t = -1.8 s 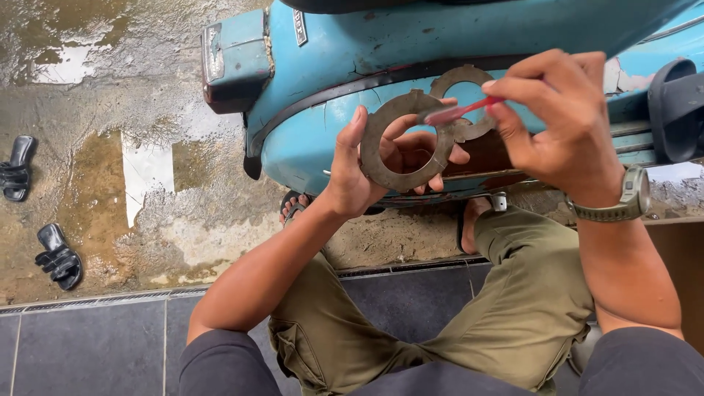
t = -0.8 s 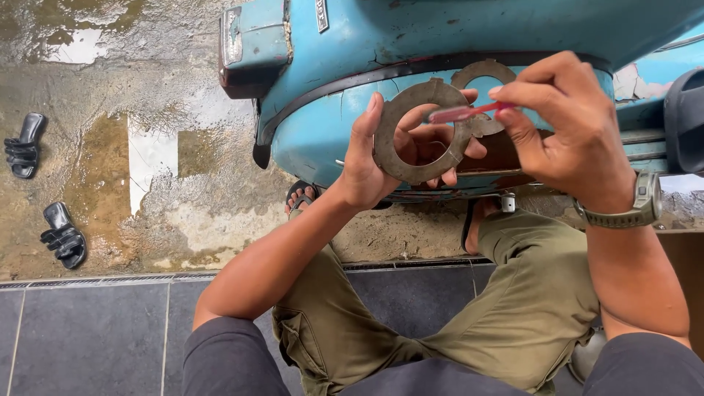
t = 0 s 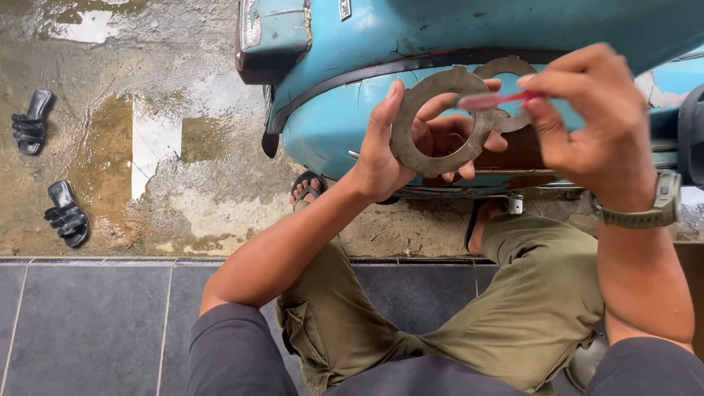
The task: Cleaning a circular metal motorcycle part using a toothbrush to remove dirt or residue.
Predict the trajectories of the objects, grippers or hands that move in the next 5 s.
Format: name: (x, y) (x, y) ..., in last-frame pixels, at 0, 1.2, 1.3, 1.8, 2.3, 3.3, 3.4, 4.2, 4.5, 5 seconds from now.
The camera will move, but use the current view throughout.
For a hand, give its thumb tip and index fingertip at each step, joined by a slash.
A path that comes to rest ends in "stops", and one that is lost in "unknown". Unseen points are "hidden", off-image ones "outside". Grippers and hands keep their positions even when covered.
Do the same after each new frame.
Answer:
notched metal clutch ring: (442, 121) (430, 123) (432, 122) (438, 117) (449, 109) (469, 110) (468, 113) (480, 120) (482, 121) (489, 125)
red toothbrush: (512, 98) (503, 91) (506, 91) (563, 115) (538, 85) (560, 91) (545, 96) (549, 90) (552, 88) (541, 101)
left hand: (396, 82)/(495, 87) (379, 87)/(474, 92) (384, 86)/(479, 90) (394, 86)/(486, 78) (407, 75)/(489, 75) (430, 73)/(513, 83) (430, 74)/(514, 84) (446, 84)/(520, 107) (448, 85)/(518, 111) (458, 94)/(533, 108)
right hand: (530, 94)/(526, 84) (519, 83)/(516, 72) (524, 82)/(521, 70) (512, 71)/(531, 46) (532, 73)/(533, 40) (576, 93)/(577, 82) (562, 95)/(563, 83) (573, 87)/(573, 80) (576, 84)/(576, 77) (563, 97)/(562, 86)

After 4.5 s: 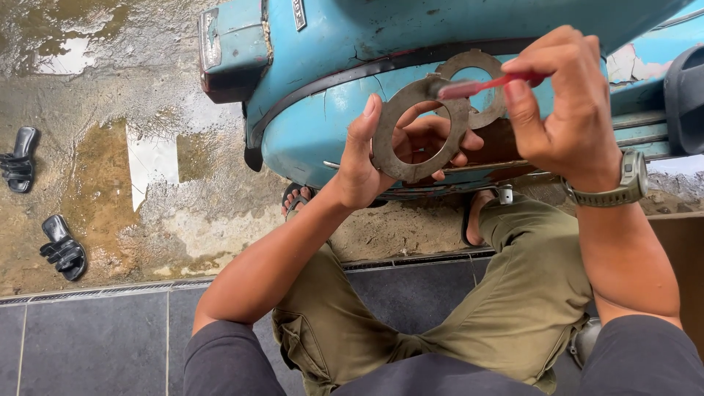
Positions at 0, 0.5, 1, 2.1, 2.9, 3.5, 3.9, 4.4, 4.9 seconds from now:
notched metal clutch ring: (420, 128) (427, 131) (430, 133) (438, 135) (439, 137) (444, 139) stops
red toothbrush: (492, 84) (483, 98) (489, 92) (494, 83) (487, 101) (494, 94) (489, 103) (496, 87) (488, 104)
left hand: (376, 96)/(459, 112) (385, 105)/(473, 107) (389, 110)/(476, 107) (408, 131)/(478, 88) (408, 141)/(464, 86) (419, 143)/(459, 71) (421, 144)/(461, 74) (415, 145)/(456, 61) (421, 162)/(454, 59)
right hand: (515, 78)/(514, 70) (503, 92)/(500, 81) (507, 86)/(506, 75) (510, 82)/(506, 69) (495, 103)/(490, 87) (504, 96)/(500, 82) (496, 106)/(492, 90) (505, 91)/(502, 76) (499, 104)/(494, 88)

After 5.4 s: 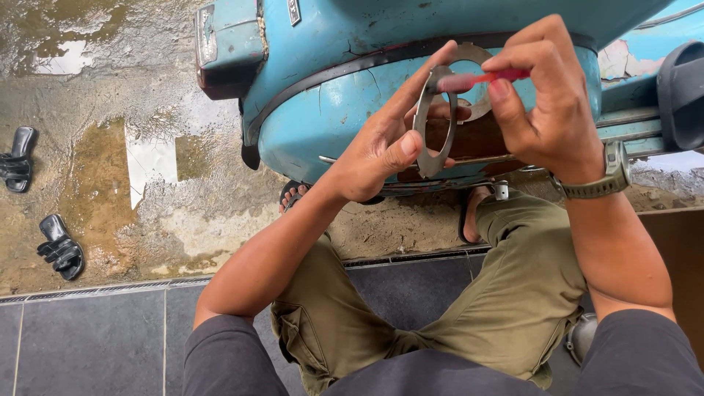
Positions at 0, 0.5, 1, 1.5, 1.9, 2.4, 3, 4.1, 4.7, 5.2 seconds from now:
red toothbrush: (486, 78) (480, 86) (479, 89) (485, 80) (486, 84) (482, 90) (472, 104) (482, 97) (486, 90) (477, 105)
left hand: (415, 141)/(448, 49) (412, 136)/(445, 48) (411, 136)/(448, 52) (411, 138)/(450, 49) (411, 143)/(451, 52) (412, 146)/(453, 55) (411, 151)/(451, 58) (412, 158)/(455, 64) stops
right hand: (497, 82)/(491, 63) (492, 85)/(483, 70) (490, 88)/(482, 71) (495, 82)/(486, 65) (495, 85)/(487, 68) (491, 88)/(483, 73) (482, 103)/(471, 85) (493, 96)/(482, 76) (495, 91)/(484, 72) (489, 100)/(471, 82)

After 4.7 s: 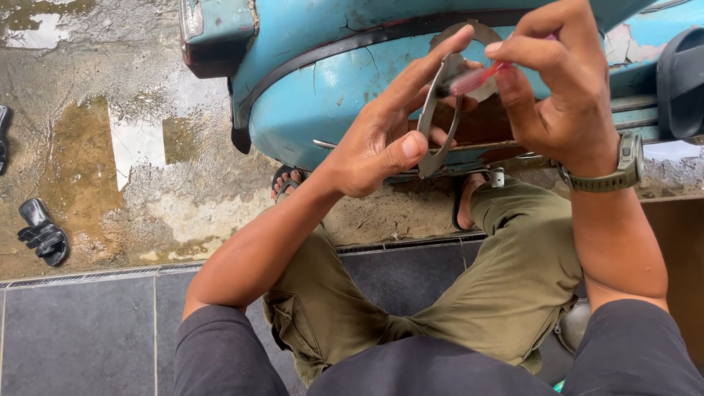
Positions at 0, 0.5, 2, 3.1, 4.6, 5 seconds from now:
red toothbrush: (495, 68) (485, 85) (490, 78) (483, 92) (486, 87) (487, 85)
right hand: (505, 70)/(494, 49) (499, 79)/(479, 59) (503, 74)/(486, 53) (496, 87)/(480, 66) (500, 83)/(483, 61) (497, 82)/(482, 60)

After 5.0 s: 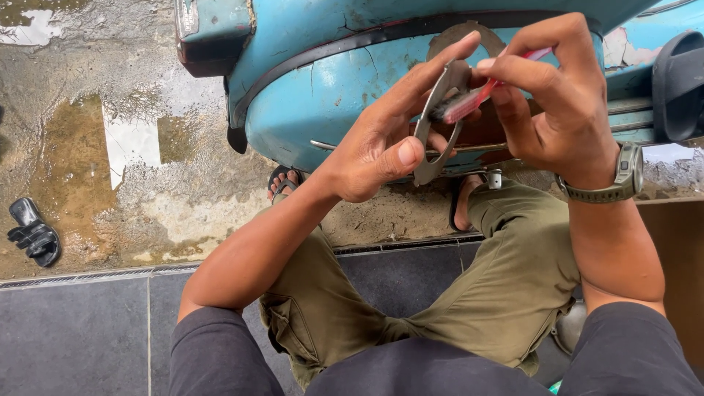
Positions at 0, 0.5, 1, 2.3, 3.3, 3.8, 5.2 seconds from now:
left hand: (415, 147)/(467, 40) (417, 146)/(468, 44) (419, 148)/(468, 42) (419, 149)/(468, 43) (419, 149)/(470, 44) (420, 145)/(469, 45) (423, 115)/(477, 48)

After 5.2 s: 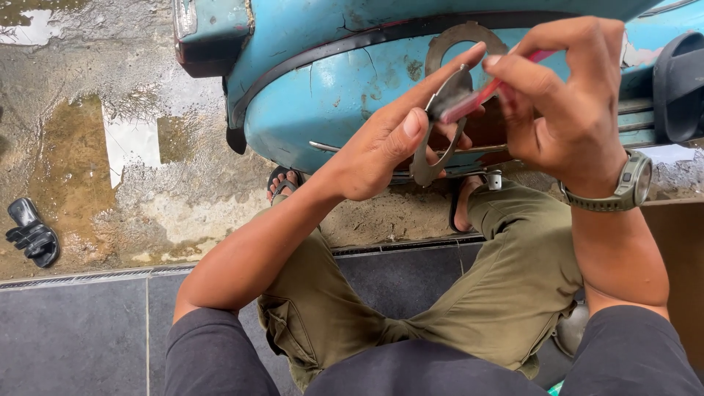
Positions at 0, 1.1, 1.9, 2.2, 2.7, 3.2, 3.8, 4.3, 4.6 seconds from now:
notched metal clutch ring: (440, 125) (448, 129) (429, 110) (432, 117) (433, 120) stops
red toothbrush: (491, 89) (546, 103) (502, 70) (493, 80) (503, 72) (506, 69) (505, 69) (501, 76) (501, 73)
left hand: (421, 118)/(477, 50) (403, 101)/(444, 47) (390, 79)/(471, 82) (396, 93)/(470, 90) (402, 100)/(480, 106) (406, 101)/(475, 85) (400, 97)/(481, 103) (403, 104)/(475, 71) (405, 106)/(473, 75)
right hand: (507, 81)/(488, 60) (501, 107)/(499, 118) (521, 71)/(517, 59) (509, 77)/(505, 65) (518, 66)/(514, 55) (523, 62)/(519, 51) (520, 62)/(516, 52) (517, 70)/(510, 59) (518, 66)/(510, 57)

